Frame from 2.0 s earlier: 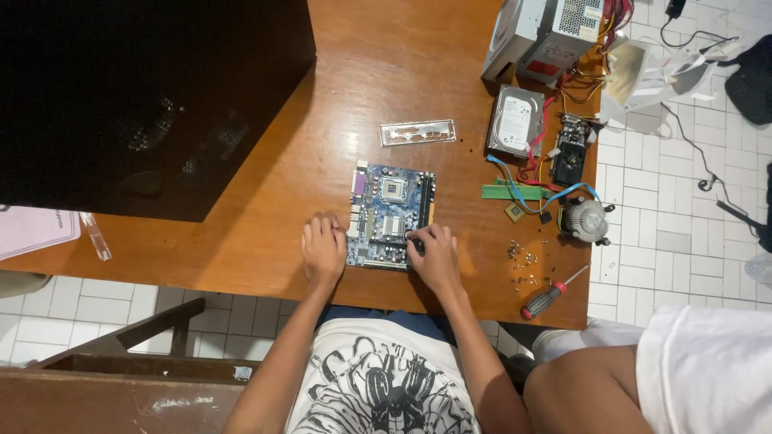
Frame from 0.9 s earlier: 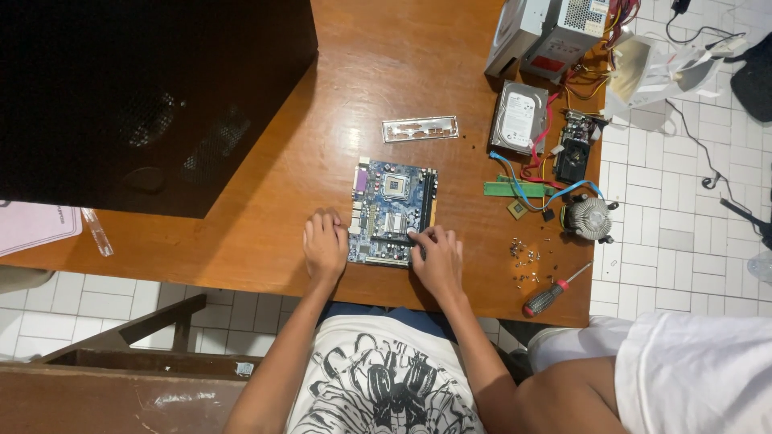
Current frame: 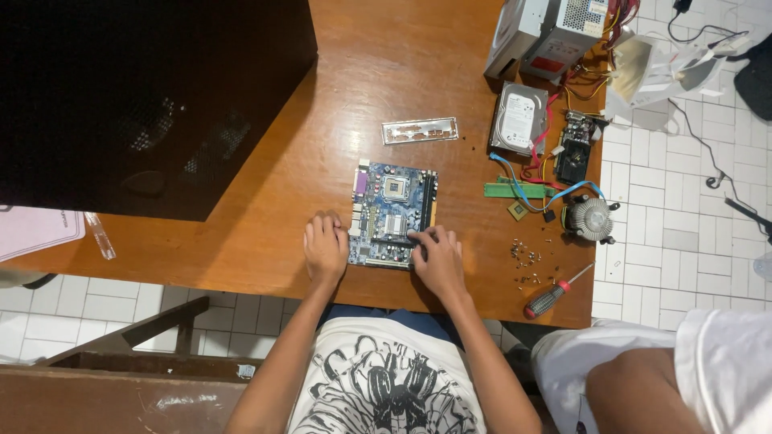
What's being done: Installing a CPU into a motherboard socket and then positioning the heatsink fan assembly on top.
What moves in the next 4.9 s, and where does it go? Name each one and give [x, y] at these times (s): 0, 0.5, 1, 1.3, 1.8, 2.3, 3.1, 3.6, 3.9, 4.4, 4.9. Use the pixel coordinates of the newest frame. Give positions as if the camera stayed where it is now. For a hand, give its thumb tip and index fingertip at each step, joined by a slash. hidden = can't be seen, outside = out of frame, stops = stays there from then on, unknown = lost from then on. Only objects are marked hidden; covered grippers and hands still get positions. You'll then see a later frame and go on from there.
left hand: [335, 227]/[334, 231] [336, 226]/[335, 229] [350, 224]/[346, 214] [374, 209]/[377, 183] [378, 221]/[375, 184] [384, 215]/[376, 185] [380, 208]/[376, 185] [379, 222]/[376, 187] stops
right hand: [419, 249]/[410, 240] [496, 220]/[507, 206] [456, 216]/[460, 201] [385, 219]/[385, 202] [385, 218]/[386, 202] [385, 212]/[387, 204] [385, 210]/[388, 205] [388, 219]/[387, 203] [389, 219]/[387, 207] [390, 220]/[388, 206] [387, 210]/[390, 206]

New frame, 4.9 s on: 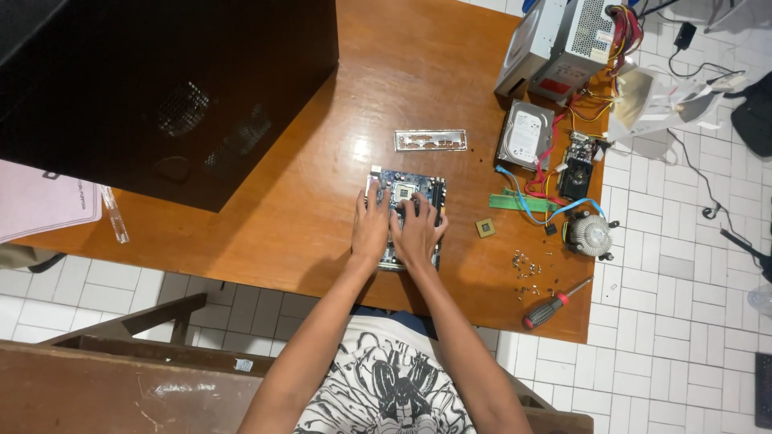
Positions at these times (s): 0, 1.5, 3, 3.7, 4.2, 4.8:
blue motherboard: [403, 221] [403, 221] [401, 222] [404, 226] [420, 263] [438, 269]
left hand: [389, 222]/[387, 193] [408, 209]/[418, 190] [390, 200]/[359, 180] [395, 203]/[374, 194] [414, 235]/[396, 219] [417, 242]/[402, 221]
right hand: [396, 212]/[399, 209] [449, 227]/[446, 224] [444, 217]/[444, 210] [413, 221]/[414, 205] [449, 250]/[472, 221] [430, 259]/[500, 204]

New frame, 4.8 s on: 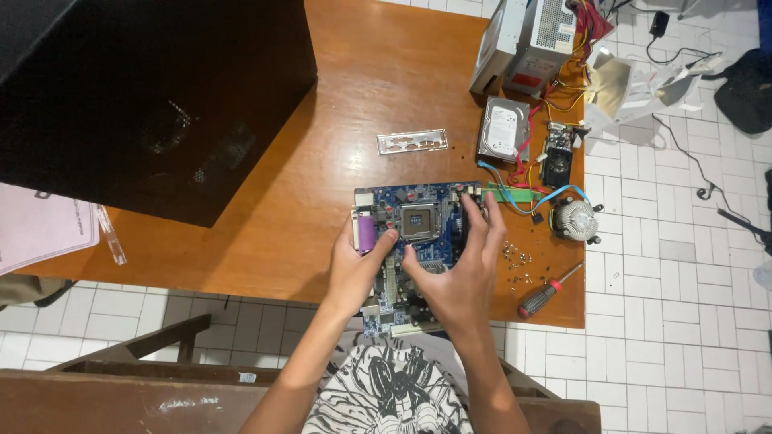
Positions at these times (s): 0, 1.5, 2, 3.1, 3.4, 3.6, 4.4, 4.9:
blue motherboard: [419, 259] [388, 237] stops
left hand: [396, 235]/[382, 218] [368, 209]/[353, 194] [392, 223]/[401, 205] [387, 225]/[394, 193] [375, 219]/[373, 200] [374, 226]/[371, 205] stops
right hand: [407, 249]/[465, 189] [426, 214]/[427, 209] [428, 222]/[429, 210] [429, 225]/[429, 218] [428, 228]/[428, 219] [429, 234]/[430, 226] [449, 228]/[461, 215] [473, 219]/[444, 200]

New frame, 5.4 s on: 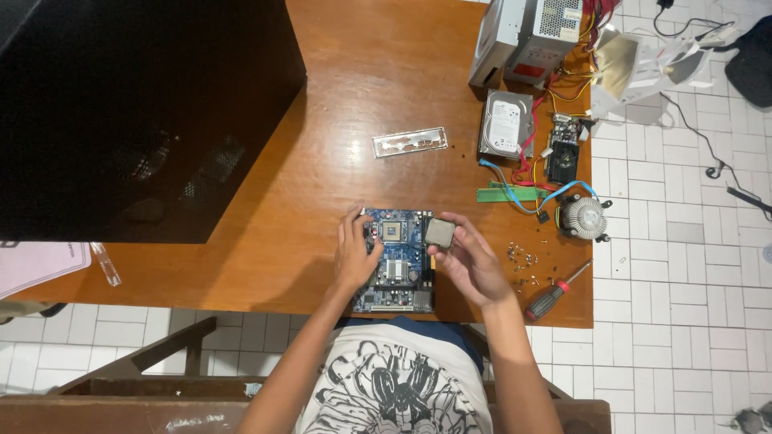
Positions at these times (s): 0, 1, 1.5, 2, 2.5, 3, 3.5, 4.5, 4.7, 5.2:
small square CPU chip: [439, 233] [435, 243] [433, 249] [430, 253] [426, 257] [423, 261] [414, 263] [409, 249] [411, 227] [391, 230]
left hand: [378, 239]/[373, 220] [447, 269]/[454, 235] [443, 259]/[444, 227] [417, 246]/[397, 224] [419, 256]/[404, 240] [407, 280]/[420, 235] [400, 281]/[420, 241] [383, 274]/[394, 224] [361, 254]/[361, 223] [369, 250]/[364, 213]
right hand: [459, 231]/[443, 213] [449, 245]/[434, 225] [455, 239]/[431, 226] [413, 274]/[413, 233] [411, 279]/[412, 244] [420, 281]/[429, 242] [417, 280]/[416, 247] [402, 265]/[403, 235] [408, 243]/[409, 219] [392, 243]/[393, 223]

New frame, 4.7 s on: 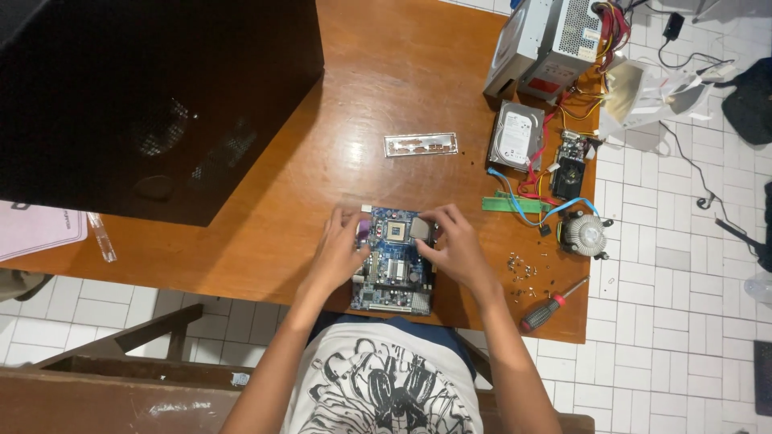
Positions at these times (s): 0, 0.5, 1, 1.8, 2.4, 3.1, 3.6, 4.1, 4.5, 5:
small square CPU chip: [420, 228] [396, 230] stops
right hand: [415, 244]/[419, 219] [395, 243]/[398, 224] [398, 243]/[398, 225] [398, 243]/[398, 226] [399, 243]/[398, 225] [396, 241]/[399, 226] [396, 241]/[399, 225] [395, 243]/[397, 224] [396, 240]/[398, 227] [439, 220]/[436, 214]

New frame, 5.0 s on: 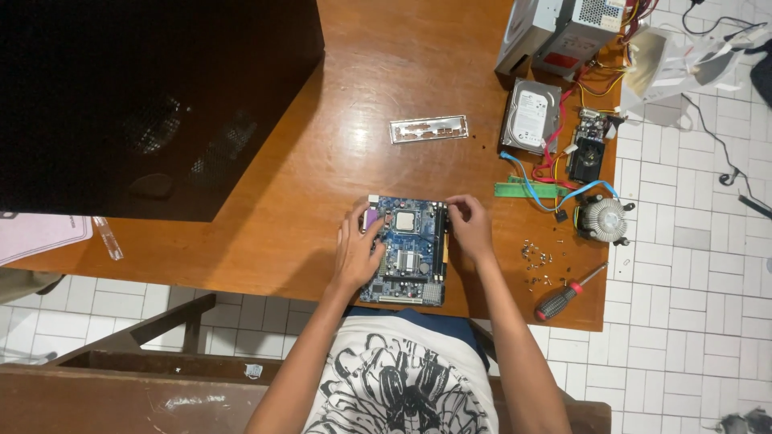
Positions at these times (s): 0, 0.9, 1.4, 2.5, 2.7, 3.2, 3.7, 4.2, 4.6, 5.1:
left hand: [378, 241]/[389, 217] [383, 244]/[401, 229] [381, 242]/[395, 223] [379, 239]/[391, 218] [378, 238]/[391, 218] [378, 239]/[398, 238] [380, 241]/[398, 240] [385, 237]/[364, 212] [401, 227]/[388, 222] [387, 213]/[371, 192]
right hand: [450, 209]/[446, 202] [434, 236]/[429, 236] [404, 244]/[400, 230] [393, 255]/[395, 238] [396, 257]/[395, 237] [471, 232]/[471, 222] [463, 236]/[463, 228] [428, 242]/[445, 231] [443, 230]/[442, 232] [451, 226]/[450, 218]

